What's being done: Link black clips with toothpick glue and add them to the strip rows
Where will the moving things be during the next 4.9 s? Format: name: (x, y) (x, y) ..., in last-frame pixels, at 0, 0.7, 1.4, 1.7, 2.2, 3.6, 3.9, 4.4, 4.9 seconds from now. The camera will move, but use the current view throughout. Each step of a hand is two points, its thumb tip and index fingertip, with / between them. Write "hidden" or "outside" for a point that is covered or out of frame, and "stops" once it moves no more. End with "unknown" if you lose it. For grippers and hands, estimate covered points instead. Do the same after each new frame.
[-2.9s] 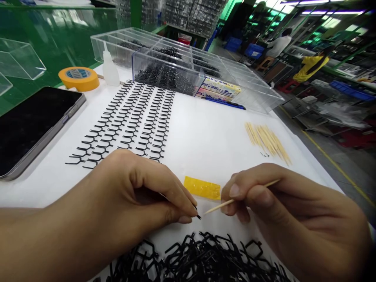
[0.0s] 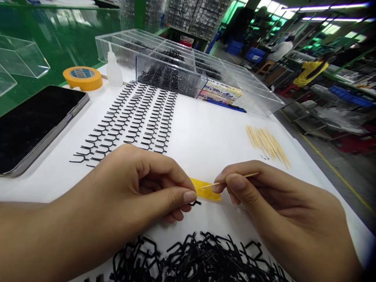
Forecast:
wooden toothpick: (230, 181) (244, 198) (245, 199) (244, 198) (244, 199) hidden hidden hidden hidden
left hand: (192, 192)/(199, 209) (193, 198)/(198, 216) (196, 197)/(200, 216) (195, 195)/(199, 215) (195, 199)/(201, 217) unknown
right hand: (221, 170)/(216, 184) (247, 190)/(229, 195) (237, 192)/(225, 189) (233, 185)/(222, 186) (243, 188)/(229, 199) unknown

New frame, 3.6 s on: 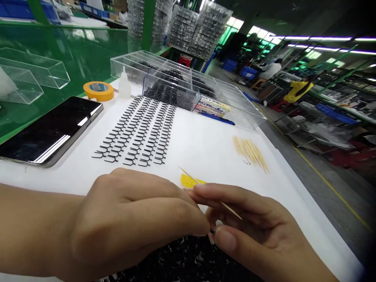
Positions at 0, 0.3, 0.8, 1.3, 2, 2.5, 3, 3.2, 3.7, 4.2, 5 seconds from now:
black Y-shaped clip: (211, 230) (210, 235) (215, 237) (214, 238) (212, 240) (215, 240) (215, 241) (215, 240) (214, 241) (214, 241) (212, 225)
left hand: (182, 227)/(209, 236) (212, 240)/(231, 250) (194, 244)/(208, 240) unknown
right hand: (199, 228)/(198, 192) (197, 233)/(198, 194) (214, 236)/(201, 198) (219, 239)/(201, 198) (211, 240)/(193, 201) (217, 239)/(197, 199) (217, 243)/(197, 203) (212, 237)/(195, 200) (215, 240)/(195, 200) (210, 234)/(197, 196) (215, 230)/(201, 181)

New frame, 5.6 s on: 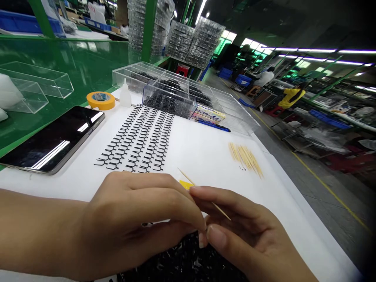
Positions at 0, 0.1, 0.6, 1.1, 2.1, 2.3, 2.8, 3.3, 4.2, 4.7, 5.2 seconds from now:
wooden toothpick: (204, 194) (204, 194) (230, 175) (252, 175) (249, 178) (251, 178) (247, 172) (239, 174) (210, 181) (206, 182) (211, 194)
black Y-shaped clip: (206, 229) (206, 229) (192, 165) (159, 173) (154, 172) (158, 172) (161, 176) stops
black Y-shaped clip: hidden hidden hidden hidden hidden hidden (152, 227) (184, 218) (187, 210) stops
left hand: (188, 222)/(203, 236) (188, 222)/(204, 237) (185, 168)/(191, 163) (156, 168)/(161, 177) (154, 168)/(156, 175) (159, 168)/(161, 173) (152, 225)/(158, 225) (186, 216)/(183, 218) (187, 204)/(185, 218) stops
right hand: (197, 223)/(198, 190) (196, 223)/(197, 190) (228, 192)/(220, 174) (244, 182)/(232, 165) (243, 182)/(223, 166) (243, 179)/(223, 164) (239, 176)/(225, 166) (246, 179)/(213, 164) (210, 170)/(205, 188) (209, 170)/(205, 188) (220, 174)/(211, 196)

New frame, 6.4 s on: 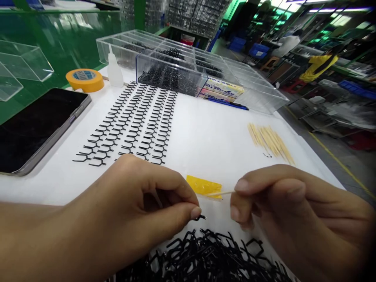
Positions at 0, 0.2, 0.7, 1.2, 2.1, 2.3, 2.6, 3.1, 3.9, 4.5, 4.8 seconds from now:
wooden toothpick: (235, 192) (219, 184) (215, 201) (215, 203) (217, 203) (235, 190) (243, 181) (229, 180) (245, 199) (239, 201) (238, 200)
black Y-shaped clip: (198, 217) (211, 222) (216, 238) (217, 241) (214, 242) (212, 225) (202, 214) (198, 215) stops
left hand: (197, 209)/(199, 224) (203, 212)/(207, 226) (199, 222)/(207, 237) (204, 226)/(206, 243) (202, 230)/(202, 247) (197, 213)/(205, 223) (190, 207)/(201, 216) (182, 213)/(191, 227) (183, 211)/(194, 228) (183, 211)/(194, 225) (182, 212)/(193, 229)
right hand: (268, 177)/(240, 193) (213, 204)/(205, 176) (205, 226)/(199, 188) (206, 228)/(198, 189) (196, 220)/(183, 178) (216, 211)/(210, 182) (235, 172)/(226, 182) (226, 164)/(221, 187) (242, 178)/(230, 208) (237, 184)/(226, 212) (242, 184)/(228, 211)

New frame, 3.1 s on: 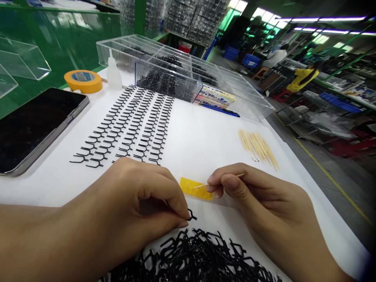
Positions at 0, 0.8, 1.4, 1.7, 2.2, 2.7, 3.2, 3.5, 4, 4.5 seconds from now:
wooden toothpick: (219, 182) (232, 199) (227, 201) (226, 201) (229, 201) (227, 200) (226, 200) (237, 185) (212, 192) (211, 198)
black Y-shaped clip: (190, 215) (190, 215) (190, 214) (190, 214) (190, 214) (190, 214) (190, 214) (193, 214) (207, 231) (205, 241)
left hand: (176, 213)/(184, 226) (177, 211)/(186, 227) (177, 211)/(187, 224) (176, 212)/(186, 228) (175, 214)/(184, 228) (177, 211)/(186, 227) (174, 211)/(184, 228) (183, 214)/(189, 230) (197, 227)/(203, 246) (191, 238)/(206, 268)
right hand: (217, 168)/(212, 189) (230, 180)/(220, 208) (226, 185)/(216, 212) (230, 186)/(217, 210) (233, 186)/(219, 208) (228, 184)/(217, 206) (223, 185)/(214, 206) (240, 175)/(222, 189) (202, 224)/(194, 185) (202, 229)/(194, 194)

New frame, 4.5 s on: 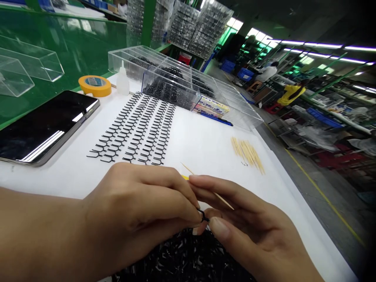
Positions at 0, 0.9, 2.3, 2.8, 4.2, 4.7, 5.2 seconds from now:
wooden toothpick: (207, 186) (211, 184) (209, 187) (213, 181) (222, 202) (258, 157) (257, 159)
black Y-shaped clip: (202, 216) (203, 211) (202, 217) (207, 217) hidden (169, 136) (90, 158)
left hand: (192, 214)/(203, 234) (191, 209)/(199, 220) (195, 220)/(194, 236) (192, 219)/(209, 235) (201, 274)/(205, 265) (166, 140)/(167, 140) (91, 162)/(94, 163)
right hand: (199, 211)/(195, 181) (200, 205)/(196, 175) (199, 216)/(196, 187) (209, 210)/(209, 175) (225, 244)/(212, 193) (251, 176)/(246, 152) (258, 177)/(241, 155)

